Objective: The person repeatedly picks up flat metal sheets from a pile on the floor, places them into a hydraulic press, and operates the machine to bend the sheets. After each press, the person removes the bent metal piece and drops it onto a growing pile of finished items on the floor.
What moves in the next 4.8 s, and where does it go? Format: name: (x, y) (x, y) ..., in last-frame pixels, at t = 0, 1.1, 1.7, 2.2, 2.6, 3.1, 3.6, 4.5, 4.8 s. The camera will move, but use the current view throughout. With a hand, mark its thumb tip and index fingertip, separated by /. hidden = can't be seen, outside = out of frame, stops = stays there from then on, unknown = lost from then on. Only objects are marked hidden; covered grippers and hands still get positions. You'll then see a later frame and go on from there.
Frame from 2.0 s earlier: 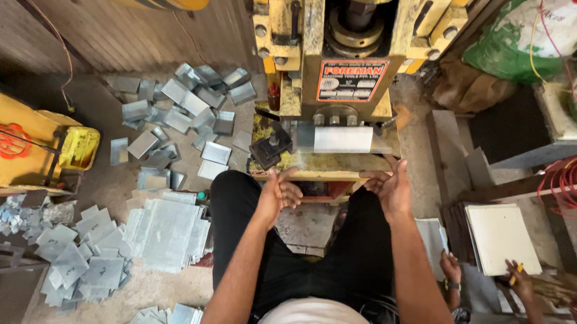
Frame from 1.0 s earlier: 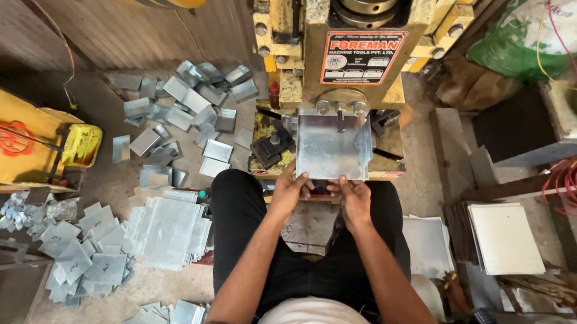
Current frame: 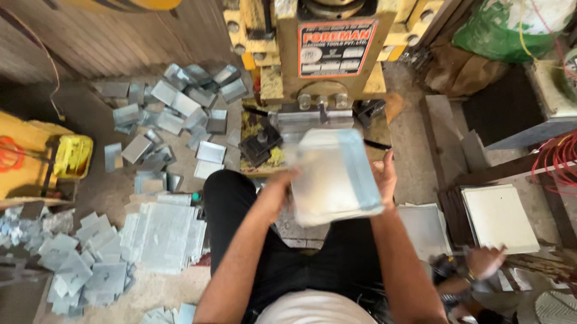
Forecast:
galvanized metal sheet: (334, 176) (322, 131) (323, 168) (145, 131) (124, 124) stops
galvanized metal sheet: (164, 237) (164, 237) (164, 237) (164, 237) (164, 237) (160, 237) (129, 224) (321, 159) (321, 148)
left hand: (295, 174)/(305, 180) (294, 154)/(274, 136) (278, 186)/(286, 195) (176, 191)/(183, 173) (190, 215)/(181, 204) (152, 255)/(131, 271) (118, 238)/(121, 245) (293, 184)/(293, 184) (288, 171)/(294, 171)
right hand: (390, 155)/(350, 150) (340, 155)/(364, 134) (354, 166)/(357, 159) (268, 217)/(258, 197) (259, 225)/(250, 210) (259, 216)/(251, 207) (268, 216)/(260, 208) (359, 183)/(357, 171) (357, 172)/(360, 153)

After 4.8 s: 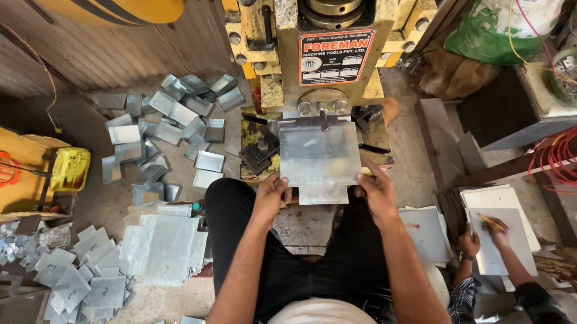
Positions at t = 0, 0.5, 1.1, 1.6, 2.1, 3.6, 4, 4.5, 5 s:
galvanized metal sheet: (320, 154) (321, 152) (318, 146) (321, 160) (315, 157) (341, 151) (316, 148) (315, 148) (320, 138)
left hand: (288, 178)/(294, 177) (279, 171)/(292, 176) (277, 169)/(296, 166) (318, 194)/(310, 175) (285, 182)/(287, 174) (300, 177)/(312, 174) (289, 175)/(288, 161) (300, 196)/(307, 193) (320, 148)/(325, 162)
right hand: (357, 177)/(359, 158) (368, 161)/(361, 153) (363, 142)/(356, 145) (342, 234)/(337, 236) (354, 180)/(358, 160) (362, 167)/(367, 156) (323, 176)/(317, 175) (324, 175)/(322, 176) (359, 168)/(340, 169)

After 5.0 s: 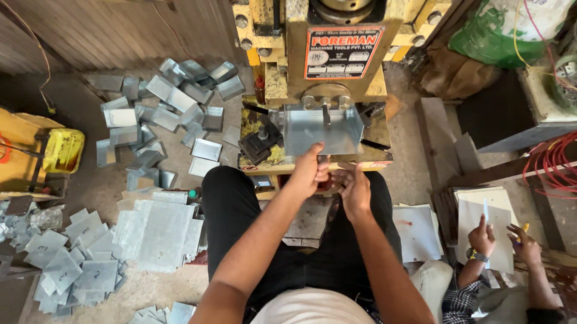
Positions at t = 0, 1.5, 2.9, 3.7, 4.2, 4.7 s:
galvanized metal sheet: (323, 132) (322, 138) hidden (173, 96) stops
galvanized metal sheet: (160, 234) (160, 234) (160, 234) (158, 233) (153, 195) (315, 173)
left hand: (323, 143)/(326, 157) (298, 158)/(278, 135) (202, 219)/(187, 202) (143, 258)/(139, 266) (142, 220)/(146, 228) (280, 167)/(289, 170)
right hand: (360, 165)/(341, 165) (332, 153)/(359, 128) (278, 214)/(269, 205) (281, 208)/(273, 203) (297, 206)/(289, 199) (356, 189)/(359, 177)

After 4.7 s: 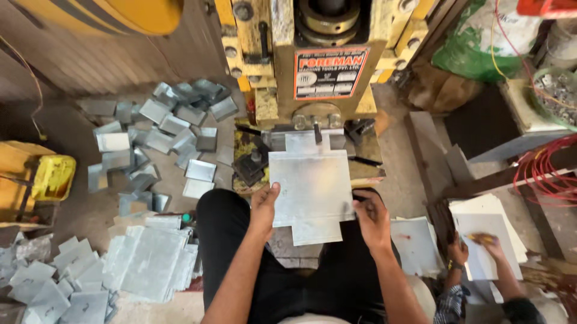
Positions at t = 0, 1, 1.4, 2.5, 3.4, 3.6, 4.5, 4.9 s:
galvanized metal sheet: (311, 188) (316, 164) (317, 164) (310, 165) (315, 164) (324, 153) (313, 160) (313, 159)
left hand: (276, 184)/(285, 186) (278, 192)/(286, 185) (270, 188)/(281, 191) (289, 187)/(293, 184) (270, 179)/(287, 185) (267, 182)/(289, 182) (288, 188)/(287, 176) (301, 212)/(307, 211)
right hand: (352, 202)/(354, 191) (352, 188)/(355, 168) (374, 178)/(356, 168) (361, 188)/(373, 166) (374, 172)/(356, 165) (375, 162)/(357, 165) (323, 188)/(316, 188) (323, 188)/(318, 192)

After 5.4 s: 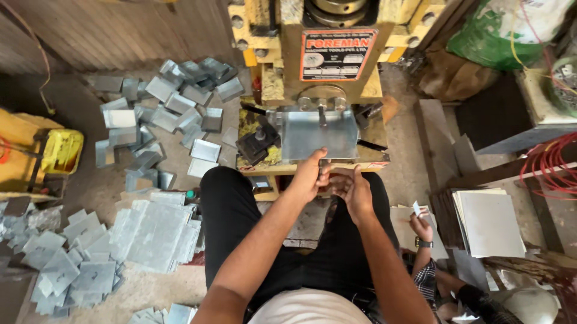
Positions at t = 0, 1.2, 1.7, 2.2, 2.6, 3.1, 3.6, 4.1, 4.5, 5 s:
galvanized metal sheet: (320, 135) (321, 133) (322, 133) (325, 132) (319, 154) (269, 163) (227, 139) (189, 118) stops
galvanized metal sheet: (157, 234) (157, 234) (157, 234) (157, 234) (157, 234) (157, 234) (157, 234) (157, 234) (157, 229) (129, 198)
left hand: (326, 148)/(331, 160) (294, 162)/(284, 144) (295, 159)/(285, 140) (302, 155)/(278, 130) (278, 172)/(282, 163) (241, 184)/(247, 181) (175, 195)/(155, 189) (190, 221)/(185, 218) (147, 252)/(129, 268) (118, 216)/(113, 211)
right hand: (360, 168)/(336, 172) (340, 160)/(354, 138) (339, 157)/(355, 137) (338, 154)/(368, 131) (362, 159)/(344, 158) (312, 203)/(300, 193) (284, 208)/(279, 213) (272, 211)/(268, 215) (277, 205)/(273, 208) (286, 207)/(281, 204)

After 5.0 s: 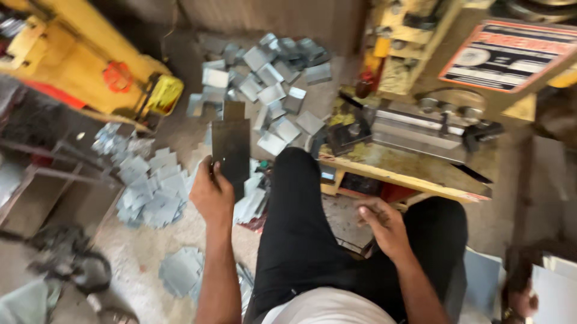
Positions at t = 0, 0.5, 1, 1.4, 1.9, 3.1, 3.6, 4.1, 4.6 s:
galvanized metal sheet: (231, 153) (404, 180) (418, 163) (423, 161) (432, 146) (419, 155) (418, 155) (416, 156) (450, 163)
left hand: (215, 165)/(212, 160) (360, 172)/(363, 166) (369, 169)/(373, 161) (373, 166)/(378, 161) (354, 149)/(377, 155) (365, 175)/(372, 172) (363, 163)/(373, 170) (352, 156)/(377, 172) (392, 175)/(404, 178)
right hand: (362, 209)/(356, 204) (431, 218)/(429, 201) (446, 198)/(457, 181) (469, 190)/(459, 176) (493, 175)/(467, 168) (453, 201)/(459, 180) (474, 186)/(452, 181) (480, 167)/(450, 163) (450, 192)/(466, 178)

